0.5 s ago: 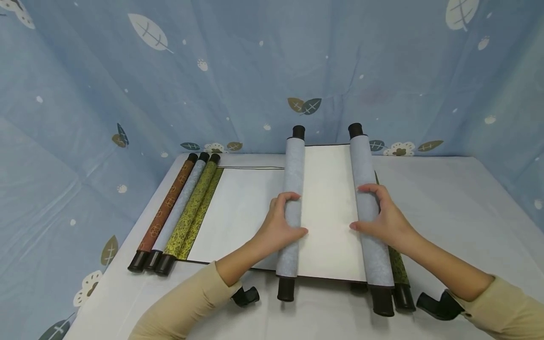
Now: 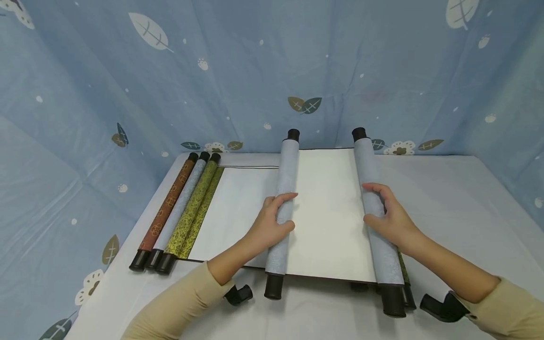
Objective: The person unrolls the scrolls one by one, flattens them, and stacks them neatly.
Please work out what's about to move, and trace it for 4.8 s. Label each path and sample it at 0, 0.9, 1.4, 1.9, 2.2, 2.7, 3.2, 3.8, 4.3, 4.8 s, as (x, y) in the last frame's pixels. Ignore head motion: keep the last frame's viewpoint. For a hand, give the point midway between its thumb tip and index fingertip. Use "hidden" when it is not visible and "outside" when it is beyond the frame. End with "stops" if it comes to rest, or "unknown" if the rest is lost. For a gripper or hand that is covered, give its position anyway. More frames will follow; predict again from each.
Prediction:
light blue scroll with black end caps: (329, 212) (327, 212) (324, 210) (323, 210) (323, 212) (322, 215) (321, 212) stops
left hand: (292, 210) (283, 209) (283, 208) (270, 206) (266, 203) (269, 207) (258, 204) (253, 202) (257, 208) (247, 204)
right hand: (365, 201) (373, 202) (366, 203) (376, 202) (381, 200) (374, 205) (383, 202) (387, 200) (379, 207) (386, 206)

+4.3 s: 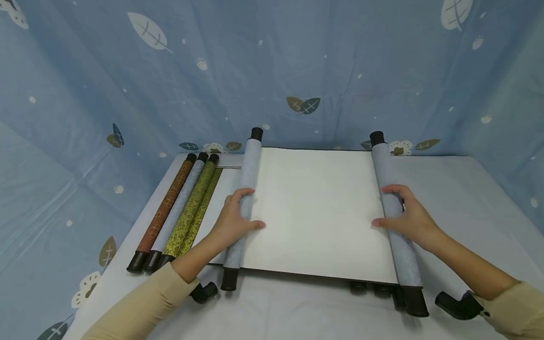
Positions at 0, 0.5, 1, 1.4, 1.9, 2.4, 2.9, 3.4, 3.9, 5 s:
light blue scroll with black end caps: (317, 212) (317, 212) (318, 212) (320, 212) (318, 213) (318, 212) (314, 212) (312, 217) (307, 218) (306, 216)
left hand: (257, 207) (247, 204) (244, 202) (243, 205) (230, 202) (233, 208) (227, 207) (224, 207) (214, 206) (208, 202)
right hand: (379, 205) (385, 205) (389, 200) (393, 202) (402, 198) (402, 199) (411, 199) (405, 207) (408, 207) (408, 204)

